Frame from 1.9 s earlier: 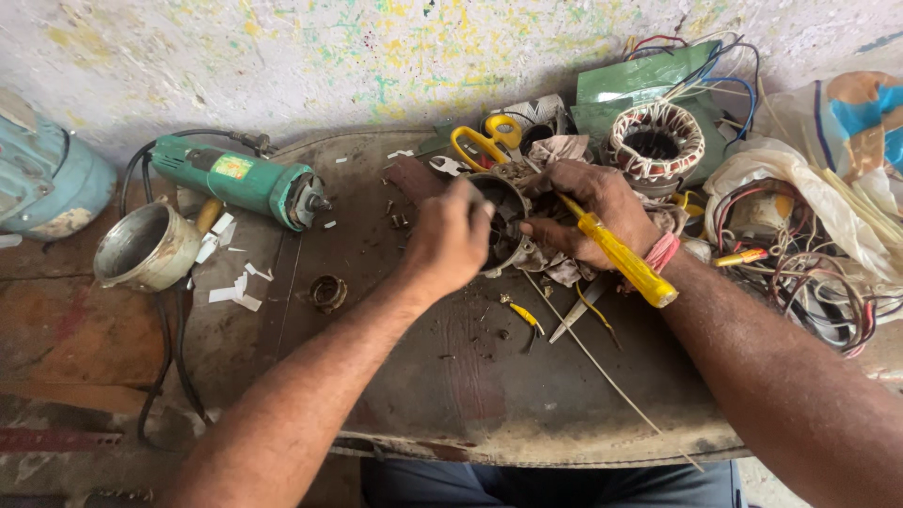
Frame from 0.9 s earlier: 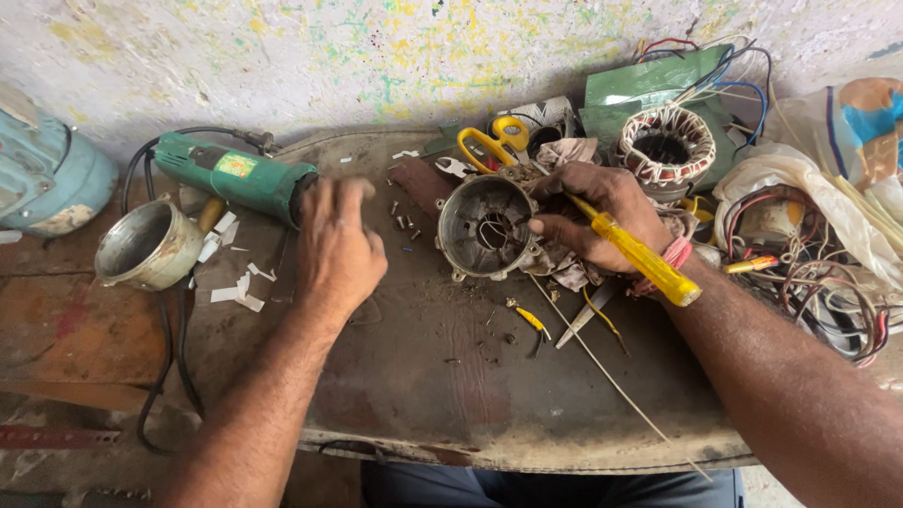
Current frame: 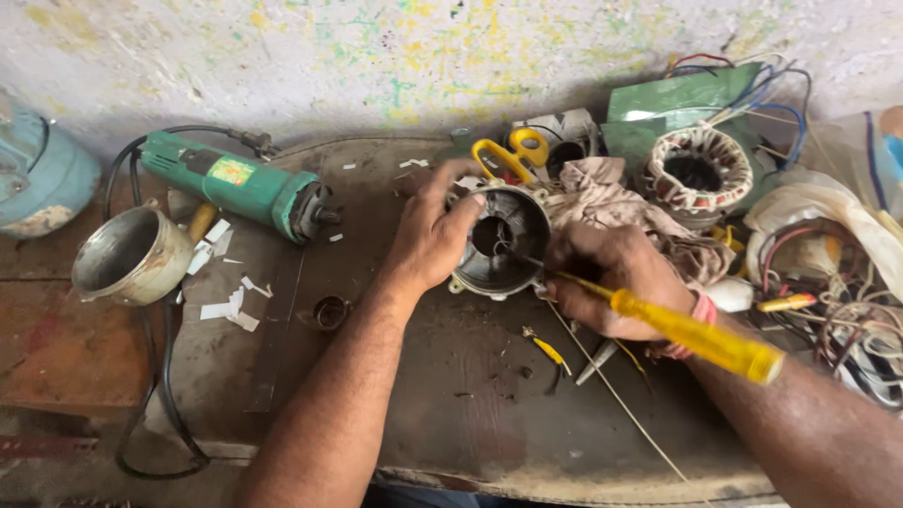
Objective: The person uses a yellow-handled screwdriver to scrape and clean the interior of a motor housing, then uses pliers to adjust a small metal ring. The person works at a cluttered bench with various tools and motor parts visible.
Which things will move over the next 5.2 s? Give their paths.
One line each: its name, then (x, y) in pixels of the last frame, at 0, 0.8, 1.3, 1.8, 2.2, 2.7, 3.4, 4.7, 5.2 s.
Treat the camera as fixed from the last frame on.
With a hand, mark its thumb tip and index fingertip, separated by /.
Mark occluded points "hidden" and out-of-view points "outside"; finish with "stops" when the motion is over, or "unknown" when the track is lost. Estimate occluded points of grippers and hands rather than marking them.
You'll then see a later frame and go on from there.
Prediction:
yellow-handled screwdriver: (649, 313) (597, 362) (602, 353) (616, 285) (626, 292) (615, 308) (612, 314) (621, 282) (619, 283)
right hand: (559, 290)/(561, 272) (535, 310)/(529, 291) (542, 307)/(535, 289) (529, 280)/(532, 274) (550, 292)/(544, 279) (546, 295)/(538, 278) (545, 290)/(535, 279) (537, 283)/(539, 273) (539, 284)/(539, 272)

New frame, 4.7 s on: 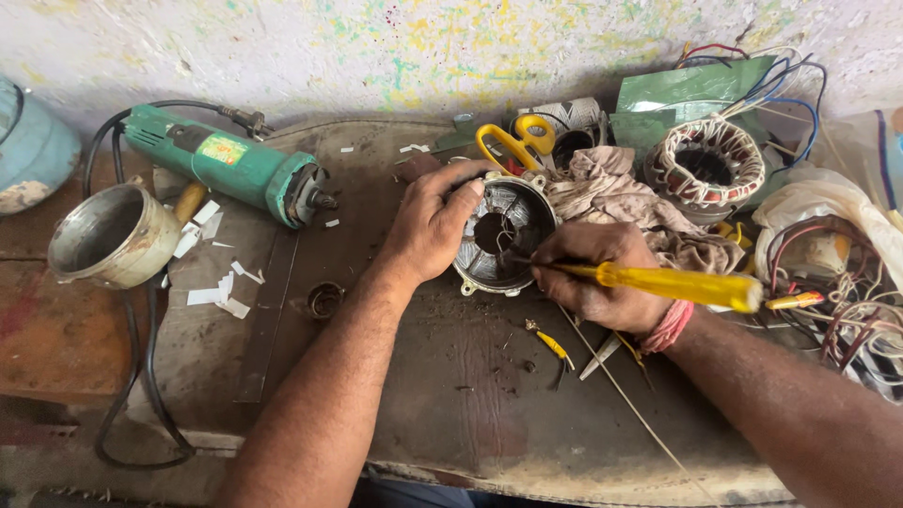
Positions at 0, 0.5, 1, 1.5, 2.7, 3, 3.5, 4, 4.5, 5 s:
yellow-handled screwdriver: (632, 277) (630, 278) (625, 281) (623, 293) (623, 301) (628, 283) (624, 304) (633, 279) (622, 300) (627, 288)
right hand: (544, 276)/(547, 266) (546, 277)/(546, 265) (545, 278)/(545, 267) (543, 299)/(541, 285) (541, 298)/(541, 284) (546, 281)/(548, 269) (545, 301)/(549, 287) (549, 280)/(551, 270) (545, 300)/(545, 288) (543, 282)/(545, 271)

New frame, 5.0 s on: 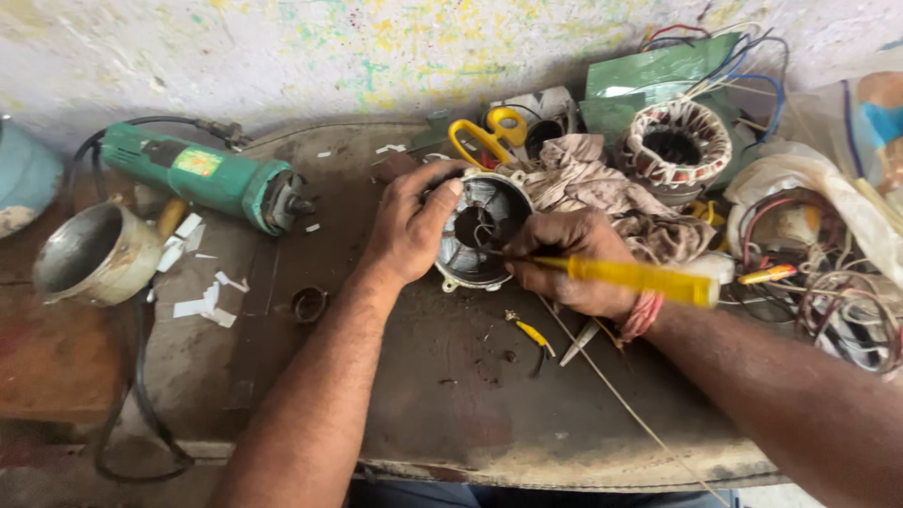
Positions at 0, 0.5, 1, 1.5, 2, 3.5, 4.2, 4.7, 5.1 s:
yellow-handled screwdriver: (598, 272) (589, 280) (598, 287) (678, 240) (598, 265) (623, 270) (594, 302) (601, 271) (583, 290)
left hand: (457, 185)/(467, 169) (457, 185)/(468, 170) (462, 189)/(472, 174) (451, 186)/(472, 170) (450, 176)/(474, 178) (480, 192)/(490, 165) (490, 209)/(492, 165) stops
right hand: (518, 272)/(519, 261) (521, 289)/(517, 272) (527, 293)/(529, 278) (568, 238)/(570, 227) (521, 266)/(518, 251) (533, 280)/(528, 268) (532, 277)/(539, 264) (523, 270)/(525, 262) (520, 272)/(529, 262)

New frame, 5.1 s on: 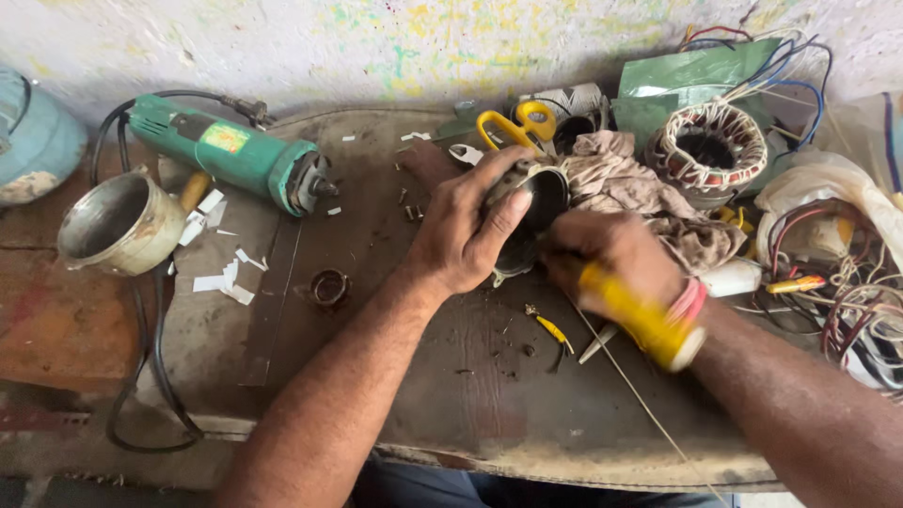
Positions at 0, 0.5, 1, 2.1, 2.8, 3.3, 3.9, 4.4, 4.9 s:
round metal motor housing: (522, 219) (520, 223) (519, 224) (522, 224) (521, 225) (514, 230) (511, 209) (514, 209) (502, 212)
yellow-handled screwdriver: (610, 291) (623, 288) (627, 314) (624, 303) (629, 296) (627, 291) (676, 282) (575, 336) (806, 449)
stained beige rag: (629, 190) (629, 190) (629, 190) (629, 190) (629, 190) (629, 190) (629, 190) (638, 205) (593, 295)
left hand: (521, 200)/(525, 158) (518, 191)/(521, 153) (515, 190)/(519, 156) (516, 193)/(518, 155) (521, 197)/(520, 157) (518, 199)/(518, 159) (500, 207)/(509, 147) (512, 210)/(521, 148) (479, 174)/(507, 150)
right hand: (546, 269)/(555, 259) (554, 277)/(551, 265) (561, 291)/(560, 282) (551, 290)/(554, 278) (564, 281)/(561, 270) (551, 283)/(560, 274) (643, 235)/(639, 209) (581, 293)/(572, 258) (691, 360)/(648, 303)

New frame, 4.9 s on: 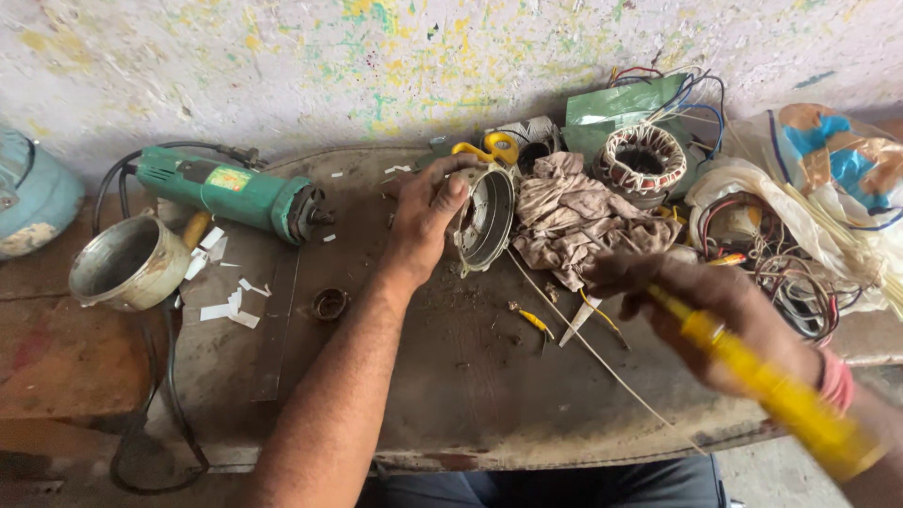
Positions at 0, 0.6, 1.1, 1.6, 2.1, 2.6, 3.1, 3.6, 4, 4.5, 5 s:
round metal motor housing: (481, 217) (483, 230) (484, 230) (478, 227) (488, 225) (486, 233) (485, 235) (482, 237) stops
yellow-handled screwdriver: (734, 360) (740, 339) (627, 235) (622, 213) (633, 241) (633, 269) (623, 267) (621, 258) (631, 278) (645, 304) (648, 303)
left hand: (461, 184)/(479, 168) (474, 191)/(485, 177) (478, 192)/(488, 174) (473, 189)/(484, 179) (480, 189)/(490, 180) (489, 211)/(491, 175) (485, 219)/(496, 184) (475, 218)/(491, 185) (477, 226)/(494, 187) stops
right hand: (645, 312)/(606, 268) (638, 240)/(613, 209) (527, 245)/(517, 230) (528, 254)/(515, 237) (525, 276)/(511, 249) (511, 273)/(498, 259) (524, 272)/(510, 249) (525, 271)/(511, 250) (522, 280)/(515, 266) (515, 280)/(498, 264) (516, 281)/(494, 261)

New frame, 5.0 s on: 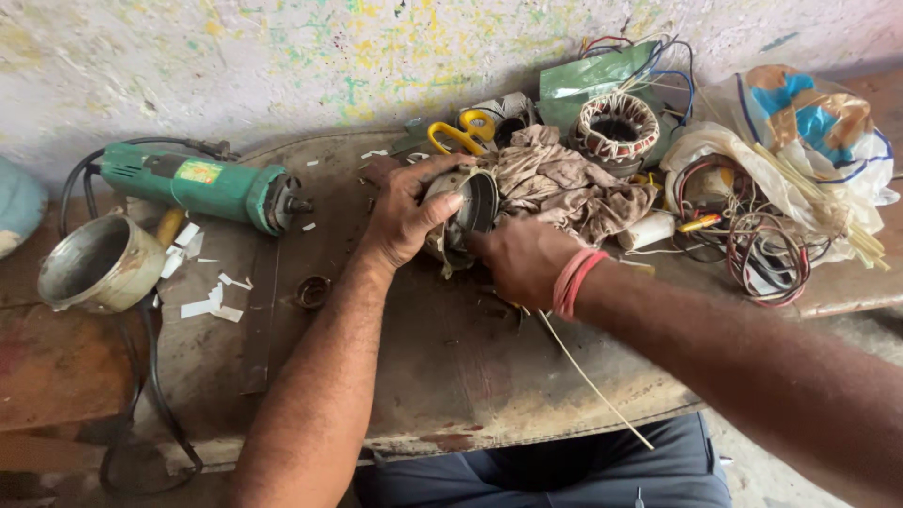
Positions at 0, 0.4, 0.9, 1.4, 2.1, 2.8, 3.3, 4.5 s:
round metal motor housing: (463, 216) (460, 221) (460, 218) (473, 218) (464, 200) stops
yellow-handled screwdriver: (625, 265) (621, 251) (518, 221) (540, 257) (575, 248) (611, 238) (601, 237) (589, 241)
long thin cream insulation sleeve: (569, 357) (569, 357) (569, 357) (534, 270) (834, 90) (820, 169) stops
left hand: (452, 200)/(467, 165) (451, 203)/(468, 168) (451, 201)/(470, 164) (461, 208)/(480, 170) (452, 187)/(462, 149) (472, 180)/(462, 142) (472, 183)/(463, 145) (463, 189)/(460, 147)
right hand: (499, 253)/(476, 237) (495, 261)/(476, 233) (509, 235)/(532, 228) (553, 284)/(557, 278) (733, 157)/(765, 137) (511, 218)/(515, 206) (493, 231)/(501, 213) (486, 233)/(486, 225)

